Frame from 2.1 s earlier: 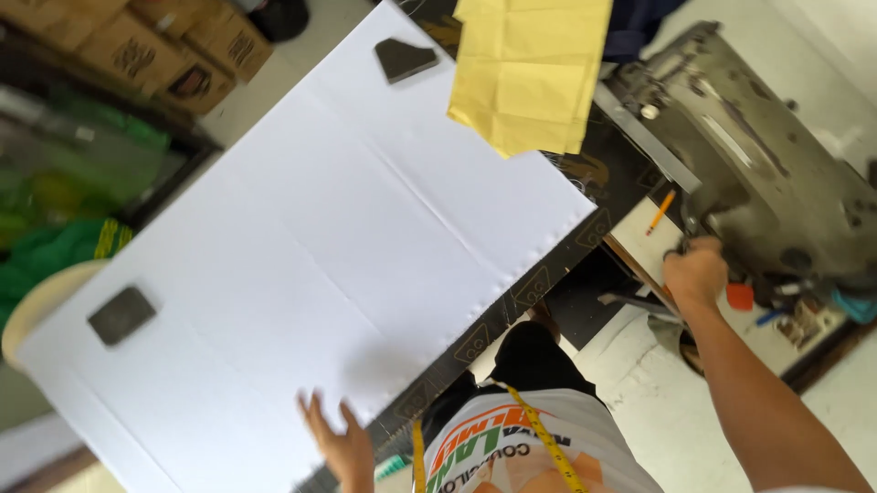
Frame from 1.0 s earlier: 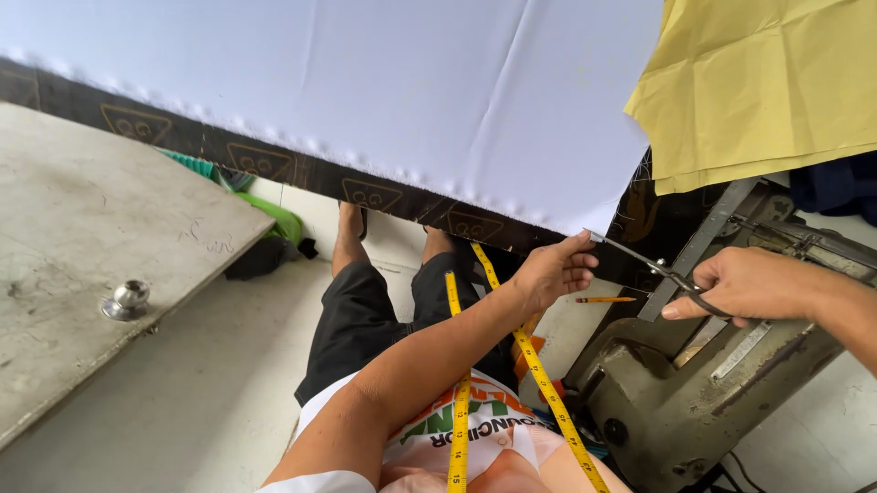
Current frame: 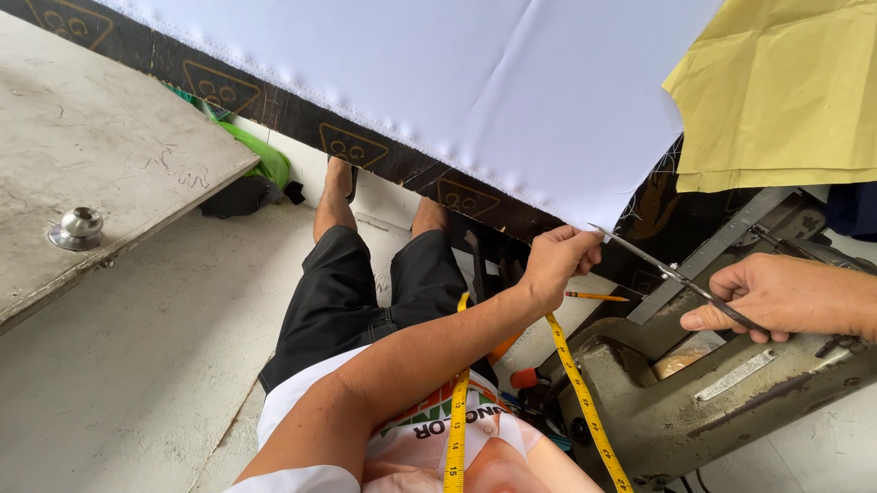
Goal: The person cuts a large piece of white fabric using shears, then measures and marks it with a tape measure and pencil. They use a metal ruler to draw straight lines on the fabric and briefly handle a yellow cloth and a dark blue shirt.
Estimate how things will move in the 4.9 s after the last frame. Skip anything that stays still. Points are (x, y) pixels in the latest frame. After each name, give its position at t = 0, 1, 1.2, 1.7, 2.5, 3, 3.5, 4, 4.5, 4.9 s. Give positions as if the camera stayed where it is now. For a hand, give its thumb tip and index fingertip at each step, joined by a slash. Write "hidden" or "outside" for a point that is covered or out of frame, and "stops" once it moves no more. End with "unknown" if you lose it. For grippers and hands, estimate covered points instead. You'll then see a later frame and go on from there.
metal tailor's shears: (677, 277) (674, 268) (671, 265) (664, 265) (638, 262) (613, 252) (591, 237) (567, 224) (542, 210) (521, 199)
left hand: (601, 233)/(593, 250) (604, 234)/(603, 243) (602, 237)/(602, 245) (603, 237)/(599, 250) (603, 243)/(597, 258) (601, 245)/(599, 256) (603, 246)/(598, 259) (605, 251)/(601, 259) (598, 249)/(598, 265) (609, 249)/(605, 263)
right hand: (677, 321)/(741, 321) (675, 316)/(740, 314) (670, 318)/(737, 307) (666, 313)/(735, 303) (637, 310)/(700, 301) (614, 301)/(671, 296) (592, 287)/(651, 275) (568, 273)/(623, 260) (542, 257)/(594, 249) (519, 247)/(578, 228)

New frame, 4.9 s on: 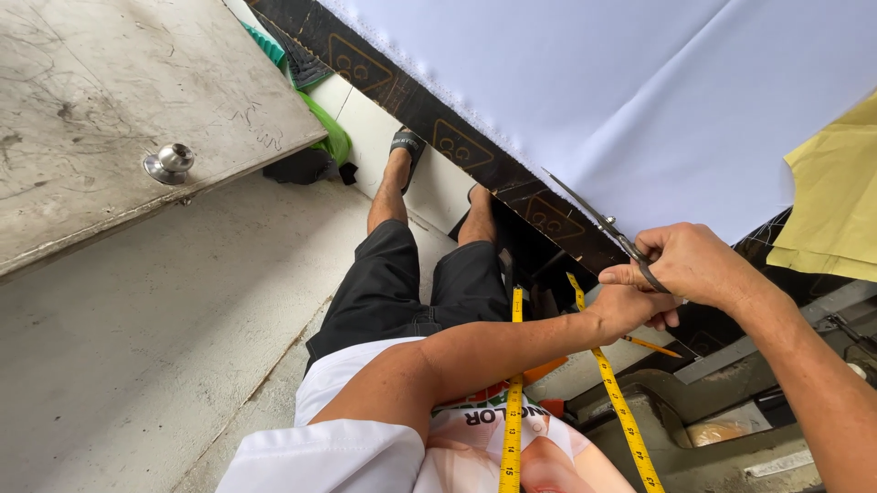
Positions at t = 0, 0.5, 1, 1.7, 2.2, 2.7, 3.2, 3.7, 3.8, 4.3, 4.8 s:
metal tailor's shears: (614, 231) (591, 211) (572, 193) (549, 181) (532, 159) (526, 156) (521, 150) (493, 133) (488, 129) (446, 98) (406, 64)
thin white fabric strip: (674, 301) (669, 288) (660, 279) (614, 257) (614, 257) (531, 175) (532, 173) (524, 168) (522, 166) (544, 191) (534, 183)
left hand: (681, 299)/(674, 312) (685, 301)/(675, 315) (685, 301)/(674, 318) (569, 262)/(563, 255) (500, 149)/(496, 148) (465, 110)/(479, 120) (466, 119)/(478, 126) (464, 123)/(475, 129) (463, 123)/(474, 129) (463, 126)/(473, 131) (452, 116)/(463, 133)
right hand: (601, 277)/(668, 272) (578, 258)/(647, 254) (557, 239)/(627, 234) (538, 228)/(584, 237) (535, 217)/(579, 228) (526, 208)/(562, 219) (523, 202)/(561, 207) (491, 182)/(530, 191) (485, 177)/(525, 186) (442, 147)/(484, 157) (406, 114)/(448, 124)

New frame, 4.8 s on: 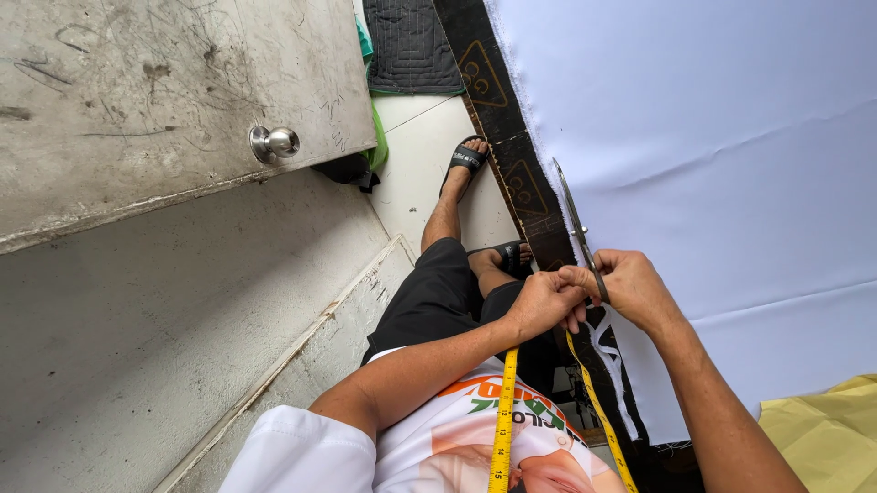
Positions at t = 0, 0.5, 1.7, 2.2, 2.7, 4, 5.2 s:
metal tailor's shears: (581, 236) (568, 201) (541, 113) (524, 67) (510, 31) outside (642, 380)
thin white fabric strip: (602, 342) (600, 332) (592, 293) (586, 275) (582, 260) (574, 234) (375, 137)
left hand: (590, 285)/(592, 301) (589, 287)/(593, 294) (592, 287)/(587, 303) (592, 287)/(582, 304) (592, 290)/(582, 305) (588, 301)/(575, 314) (376, 177)/(379, 171)
right hand: (564, 271)/(590, 294) (548, 235)/(582, 262) (516, 152)/(566, 174) (497, 107)/(550, 129) (483, 70)/(536, 93) outside (601, 381)/(588, 400)

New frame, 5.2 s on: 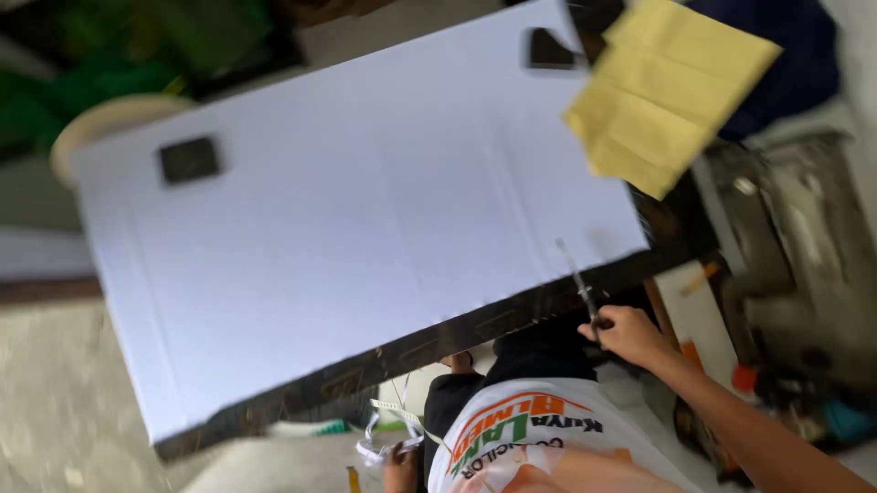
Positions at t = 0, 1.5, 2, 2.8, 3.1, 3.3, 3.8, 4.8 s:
metal tailor's shears: (585, 294) (759, 293) (759, 293) (712, 300) (634, 290) (651, 275) (651, 272) (767, 270)
yellow tape measure: hidden (758, 433) (619, 355) stops
left hand: (417, 442)/(415, 437) (659, 340)/(632, 341) (584, 316)/(591, 309) (667, 258)/(672, 256) (669, 255)/(679, 254) (669, 255)/(679, 255) (668, 255)/(678, 254) (675, 313)/(689, 305)
right hand: (581, 328)/(597, 339) (671, 357)/(675, 367) (727, 324)/(736, 319) (673, 308)/(658, 322) (605, 287)/(589, 308) (621, 267)/(605, 287) (622, 264)/(608, 282) (736, 276)/(735, 287)

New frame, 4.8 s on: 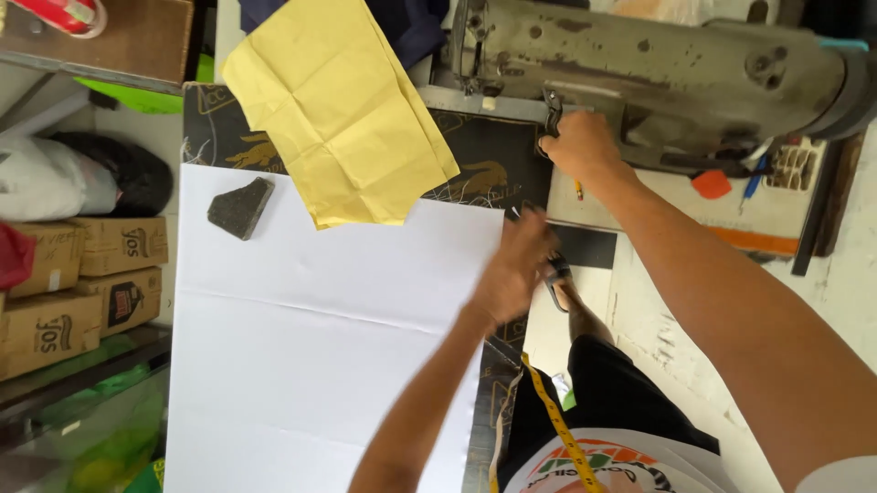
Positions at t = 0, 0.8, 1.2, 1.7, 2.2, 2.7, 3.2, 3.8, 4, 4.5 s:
yellow pencil: (578, 189) (620, 237) hidden hidden hidden (527, 230) (537, 222) (546, 220) (539, 203) (543, 178)
yellow tape measure: (562, 429) outside outside outside outside (549, 284) (515, 257) (522, 248) (533, 248) (535, 250)
left hand: (551, 264)/(549, 240) (571, 388)/(555, 371) (465, 414)/(440, 383) outside outside (513, 265)/(518, 265) (477, 250)/(458, 249) (525, 232)/(498, 230) stops
right hand: (545, 148)/(559, 146) (619, 271)/(617, 271) (549, 457)/(520, 432) unknown

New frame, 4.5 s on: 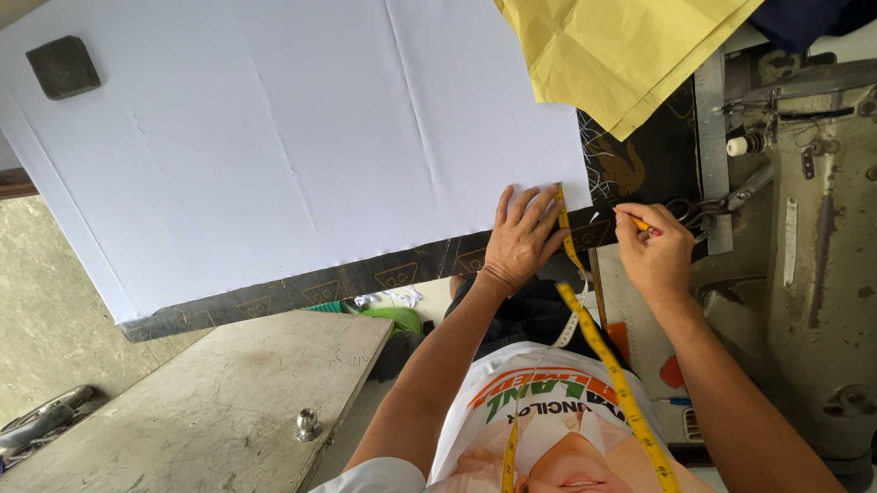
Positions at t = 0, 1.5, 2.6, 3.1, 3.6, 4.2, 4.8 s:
yellow pencil: (640, 225) (588, 197) (412, 217) (417, 214) (417, 215) (415, 211) (299, 245)
yellow tape measure: (573, 255) (460, 286) (416, 324) (413, 326) (412, 324) (330, 341) (285, 350)
left hand: (570, 227)/(564, 197) (451, 257)/(435, 229) (418, 268)/(400, 241) (416, 267)/(398, 240) (415, 267)/(398, 239) (325, 283)/(305, 260) (292, 292)/(275, 267)
right hand: (621, 215)/(618, 207) (575, 187)/(570, 179) (398, 219)/(397, 216) (405, 218)/(403, 217) (404, 217)/(402, 218) (400, 212)/(401, 215) (288, 250)/(286, 246)

